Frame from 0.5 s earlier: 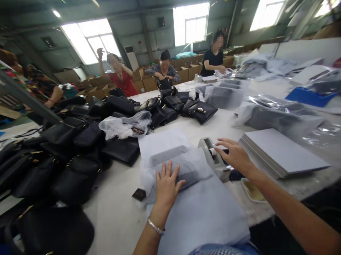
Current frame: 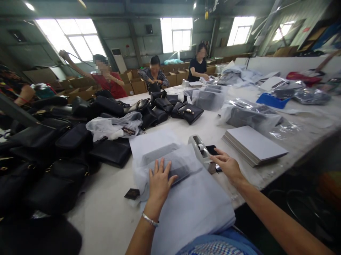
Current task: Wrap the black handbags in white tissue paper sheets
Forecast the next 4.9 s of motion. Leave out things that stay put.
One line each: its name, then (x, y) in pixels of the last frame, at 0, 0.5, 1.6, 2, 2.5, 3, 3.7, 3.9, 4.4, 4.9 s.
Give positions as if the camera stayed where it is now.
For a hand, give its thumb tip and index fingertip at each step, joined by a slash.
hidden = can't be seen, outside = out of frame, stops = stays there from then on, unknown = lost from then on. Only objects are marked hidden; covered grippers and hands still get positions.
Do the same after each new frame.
piece of clear tape: (208, 155) (213, 169) (171, 152) stops
piece of clear tape: hidden hidden hidden hidden (207, 154) (214, 173) (193, 163) (166, 161) (154, 160) (155, 155)
left hand: (174, 175)/(170, 162) (173, 175)/(171, 162) (173, 176)/(170, 161) (173, 175)/(170, 161) (172, 175)/(170, 161) (173, 175)/(170, 162) (157, 166)/(158, 154) (151, 168)/(155, 152) (151, 168)/(149, 151) (151, 168)/(149, 150)
right hand: (211, 157)/(211, 158) (215, 168)/(214, 171) (173, 154)/(175, 150) (191, 138)/(191, 137) (209, 155)/(207, 158) (215, 167)/(213, 171) (195, 164)/(195, 166) (169, 164)/(173, 164) (157, 163)/(159, 158) (156, 158)/(160, 149)

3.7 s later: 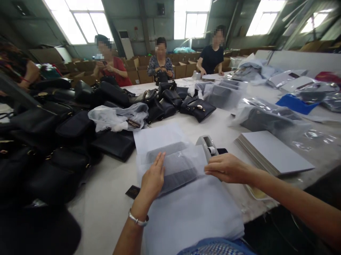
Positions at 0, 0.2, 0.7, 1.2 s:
piece of clear tape: (205, 170) (175, 163) (159, 159) (161, 154)
left hand: (163, 167)/(164, 153) (156, 168)/(162, 151) (156, 168)/(154, 149) (156, 167)/(155, 148)
right hand: (209, 173)/(207, 174) (177, 168)/(182, 168) (163, 163)/(164, 157) (162, 157)/(166, 147)

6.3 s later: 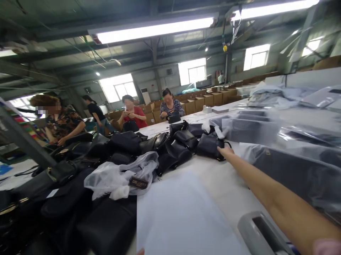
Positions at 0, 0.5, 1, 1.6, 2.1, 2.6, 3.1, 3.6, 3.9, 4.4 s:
black handbag with gold clasp: (210, 147) (207, 149) (202, 152) outside hidden hidden hidden hidden hidden hidden

